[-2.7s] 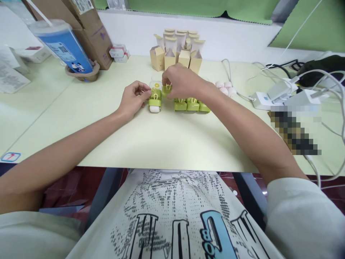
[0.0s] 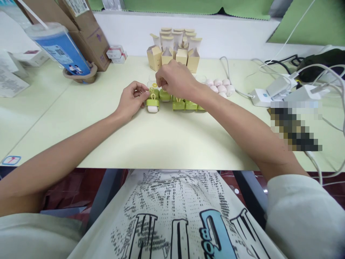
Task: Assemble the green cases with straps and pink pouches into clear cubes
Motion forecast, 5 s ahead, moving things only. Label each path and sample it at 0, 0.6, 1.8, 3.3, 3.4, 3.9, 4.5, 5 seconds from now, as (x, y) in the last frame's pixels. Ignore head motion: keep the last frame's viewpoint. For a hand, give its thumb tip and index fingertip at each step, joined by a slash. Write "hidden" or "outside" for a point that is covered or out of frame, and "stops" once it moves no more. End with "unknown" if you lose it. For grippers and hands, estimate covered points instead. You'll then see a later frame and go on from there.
left hand: (154, 91)/(147, 92) (154, 92)/(146, 91) (154, 92)/(146, 91) (154, 91)/(146, 91) (154, 91)/(146, 91) (154, 91)/(146, 90) (149, 86)/(143, 87) (146, 86)/(144, 80)
right hand: (169, 86)/(159, 89) (163, 76)/(162, 75) (160, 108)/(166, 97) (168, 87)/(165, 90) (168, 87)/(165, 91) (167, 81)/(163, 84) (169, 79)/(158, 70) (167, 77)/(156, 71)

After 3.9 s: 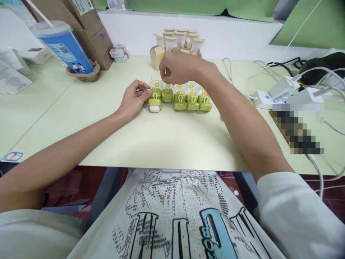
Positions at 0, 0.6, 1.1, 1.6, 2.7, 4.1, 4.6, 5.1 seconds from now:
left hand: (156, 90)/(148, 89) (152, 86)/(145, 87) (148, 85)/(146, 79) (151, 87)/(149, 83) (152, 88)/(150, 90) (149, 85)/(148, 78) stops
right hand: (170, 81)/(165, 84) (172, 79)/(161, 69) (169, 77)/(159, 70) (163, 102)/(163, 89) (165, 92)/(166, 90) (172, 80)/(161, 70) (153, 76)/(149, 72) (154, 47)/(156, 55)

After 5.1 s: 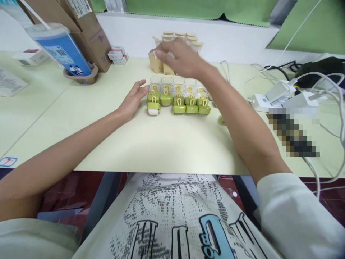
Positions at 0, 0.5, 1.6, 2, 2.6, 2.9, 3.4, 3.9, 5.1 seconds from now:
green case with yellow strap: (222, 120) (228, 118) (177, 119) (179, 128) (172, 129) (172, 129) (172, 127) (173, 126) (179, 128)
pale pink pouch: hidden (220, 102) (217, 102) (200, 103) (183, 127) (182, 127) stops
left hand: (148, 87)/(149, 83) (143, 84)/(142, 82) (180, 128)/(186, 110) (184, 138)/(185, 122) (186, 142)/(179, 123) (186, 142)/(178, 124) (186, 141)/(176, 124) (185, 142)/(176, 120) (184, 134)/(184, 123)
right hand: (153, 52)/(154, 60) (225, 122)/(224, 110) (215, 106)/(213, 98) (203, 109)/(198, 94) (187, 131)/(180, 123) (185, 130)/(180, 124) (185, 128)/(180, 122) (183, 130)/(179, 117) (184, 133)/(187, 129)

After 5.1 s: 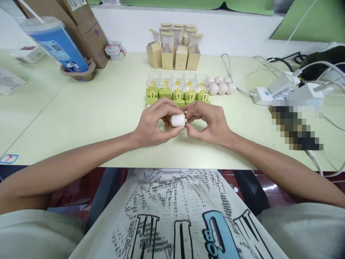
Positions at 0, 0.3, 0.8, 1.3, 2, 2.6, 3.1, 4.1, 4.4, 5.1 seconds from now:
green case with yellow strap: (177, 121) (178, 119) (178, 119) (179, 119) (185, 111) (205, 86) (168, 91) (165, 103) stops
pale pink pouch: (178, 120) (179, 119) (179, 119) (179, 118) (178, 111) (196, 85) (184, 95) (165, 110) stops
left hand: (183, 128)/(183, 116) (184, 128)/(186, 114) (184, 129)/(186, 115) (187, 130)/(186, 113) (182, 127)/(186, 103) (172, 124)/(182, 113) (152, 96)/(148, 90) (156, 105)/(152, 102) stops
right hand: (183, 127)/(186, 122) (187, 126)/(188, 121) (184, 127)/(187, 121) (185, 126)/(186, 120) (179, 124)/(182, 104) (194, 104)/(204, 85) (169, 101)/(167, 89) (164, 102)/(162, 100) (164, 93)/(160, 98) (164, 91)/(159, 96)

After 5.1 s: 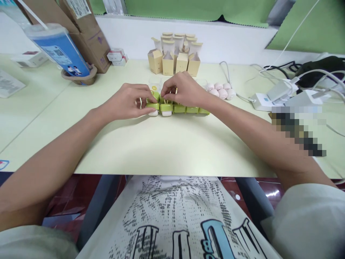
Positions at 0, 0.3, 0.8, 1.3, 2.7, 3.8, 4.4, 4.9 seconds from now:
green case with yellow strap: (180, 109) (180, 109) (180, 109) (180, 109) (180, 109) (169, 136) (173, 124) (172, 120)
green case with yellow strap: (178, 100) (178, 100) (178, 100) (178, 100) (179, 111) (218, 60) (192, 119) (186, 115)
left hand: (157, 111)/(155, 107) (157, 111)/(155, 107) (155, 92)/(150, 90) (146, 89)/(144, 91) (137, 79)/(137, 82) (175, 142)/(181, 128) (178, 136)/(179, 117) (179, 133)/(176, 110)
right hand: (165, 96)/(160, 100) (164, 96)/(160, 100) (167, 88)/(164, 90) (182, 88)/(176, 91) (180, 98)/(172, 101) (233, 53)/(226, 57) (194, 111)/(187, 112) (188, 120)/(184, 104)

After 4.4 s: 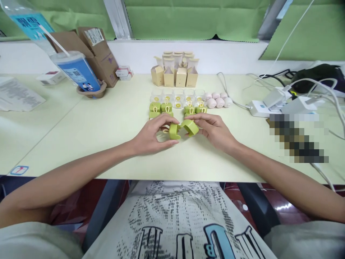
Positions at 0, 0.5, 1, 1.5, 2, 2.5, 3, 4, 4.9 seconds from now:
green case with yellow strap: (174, 132) (173, 127) (171, 125) (171, 126) (171, 128) (170, 126) (170, 128) (172, 130) (172, 131)
green case with yellow strap: (190, 127) (184, 124) (182, 126) (184, 125) (185, 124) (184, 126) (183, 128) stops
left hand: (178, 142)/(179, 125) (179, 140)/(176, 119) (179, 138)/(175, 118) (179, 141)/(177, 117) (179, 143)/(180, 117) (178, 140)/(177, 119) (178, 139)/(177, 121) (180, 140)/(182, 121) (179, 139)/(181, 123)
right hand: (192, 120)/(186, 120) (187, 128)/(183, 114) (185, 131)/(180, 118) (187, 129)/(183, 118) (187, 129)/(184, 117) (187, 132)/(184, 119) (185, 134)/(182, 123) (184, 138)/(182, 121) (184, 139)/(180, 124)

